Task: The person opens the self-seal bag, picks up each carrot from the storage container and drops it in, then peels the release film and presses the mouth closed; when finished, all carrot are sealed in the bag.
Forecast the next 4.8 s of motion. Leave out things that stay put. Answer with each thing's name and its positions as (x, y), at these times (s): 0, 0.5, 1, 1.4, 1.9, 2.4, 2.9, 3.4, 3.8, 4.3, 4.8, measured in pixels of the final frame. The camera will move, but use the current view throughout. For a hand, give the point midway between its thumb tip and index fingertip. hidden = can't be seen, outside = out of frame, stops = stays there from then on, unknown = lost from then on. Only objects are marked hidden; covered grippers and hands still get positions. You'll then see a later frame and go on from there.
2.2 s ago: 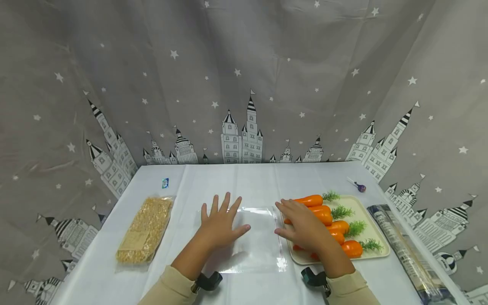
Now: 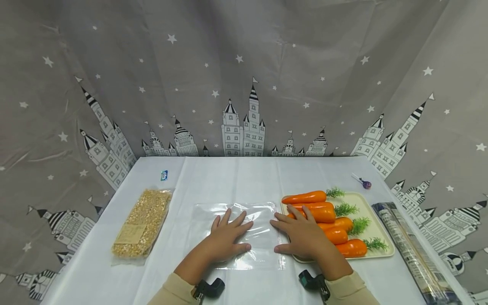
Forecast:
orange toy carrot: (333, 236) (333, 236) (333, 236) (333, 236) (333, 236) (333, 236) (333, 236) (333, 236) (333, 236) (322, 240) (321, 240)
right hand: (262, 235) (262, 236) (262, 236) (263, 232) (278, 221) (294, 225) (314, 226) (326, 234) (329, 240) (327, 237) (324, 237)

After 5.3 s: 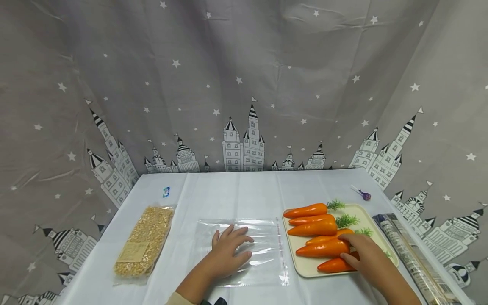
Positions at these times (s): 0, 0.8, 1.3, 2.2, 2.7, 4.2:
orange toy carrot: (325, 249) (314, 241) (303, 238) (279, 240) (271, 241) (259, 250)
right hand: (329, 247) (316, 239) (306, 237) (282, 239) (272, 240) (260, 247)

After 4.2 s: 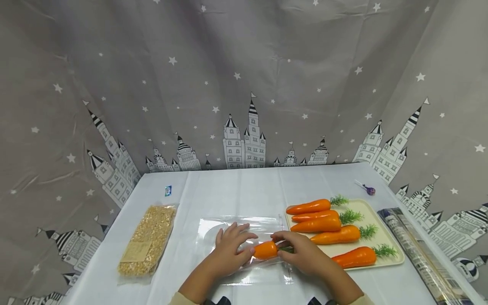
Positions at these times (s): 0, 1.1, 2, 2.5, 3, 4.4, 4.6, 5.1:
orange toy carrot: (261, 252) (253, 258) (251, 256) (249, 253) stops
red-orange toy carrot: (353, 258) (353, 258) (353, 258) (353, 258) (353, 258) (344, 263) (344, 262) (345, 255)
right hand: (263, 245) (259, 245) (262, 244) (271, 239) (291, 235) (347, 256) stops

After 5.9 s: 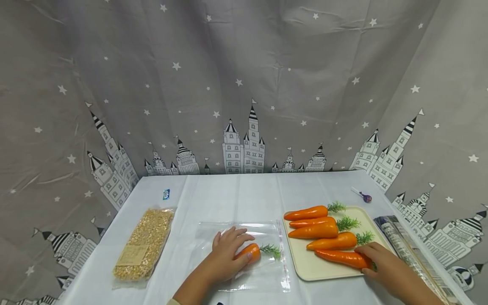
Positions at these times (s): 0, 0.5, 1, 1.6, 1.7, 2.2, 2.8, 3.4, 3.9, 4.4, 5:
orange toy carrot: (246, 254) (245, 255) (246, 254) (246, 254) (246, 254) (246, 255) (249, 261) (248, 265) (248, 267) stops
red-orange toy carrot: (345, 258) (338, 251) (319, 244) (299, 240) (297, 240) (286, 238) (272, 241) (263, 246) (258, 249) stops
right hand: (346, 260) (339, 255) (323, 246) (302, 240) (299, 240) (286, 237) (273, 241) (263, 245) (258, 249) stops

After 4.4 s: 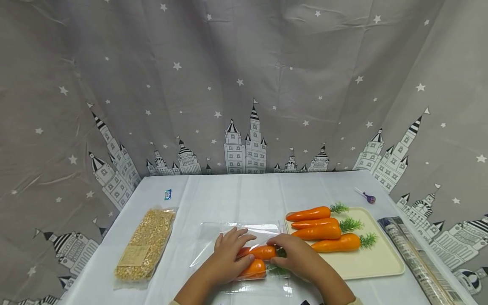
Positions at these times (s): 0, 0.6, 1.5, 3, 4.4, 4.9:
orange toy carrot: (249, 270) (250, 271) (249, 271) (248, 264) (242, 262) (243, 260)
red-orange toy carrot: (257, 252) (254, 253) (250, 253) (246, 245) (244, 241) (238, 237)
left hand: (246, 247) (247, 248) (247, 247) (243, 241) (240, 232) (240, 218)
right hand: (258, 252) (260, 253) (255, 251) (273, 272) (258, 266) (259, 266)

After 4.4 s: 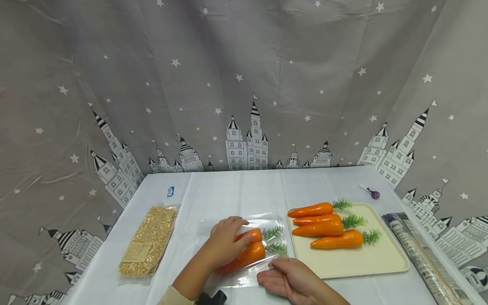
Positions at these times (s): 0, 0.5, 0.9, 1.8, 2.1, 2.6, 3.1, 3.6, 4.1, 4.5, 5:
clear self-seal plastic bag: (244, 250) (242, 248) (243, 248) (240, 252) (242, 251) (247, 251) (250, 249) (250, 240) (253, 239) (252, 238) (248, 242)
orange toy carrot: (243, 258) (243, 256) (244, 255) (244, 257) (245, 261) (254, 263) (259, 260) (259, 244) (266, 241) (264, 244) (258, 248)
red-orange toy carrot: (246, 238) (239, 234) (240, 233) (236, 241) (235, 243) (237, 255) (239, 260) (240, 245) (246, 237) (242, 240) (237, 247)
left hand: (241, 229) (241, 214) (242, 214) (232, 215) (226, 215) (221, 221) (213, 225) (206, 221) (207, 220) (216, 209) (209, 208)
right hand: (259, 263) (260, 262) (260, 263) (262, 257) (265, 250) (272, 237) (277, 229) (277, 215) (281, 209) (279, 208) (277, 207)

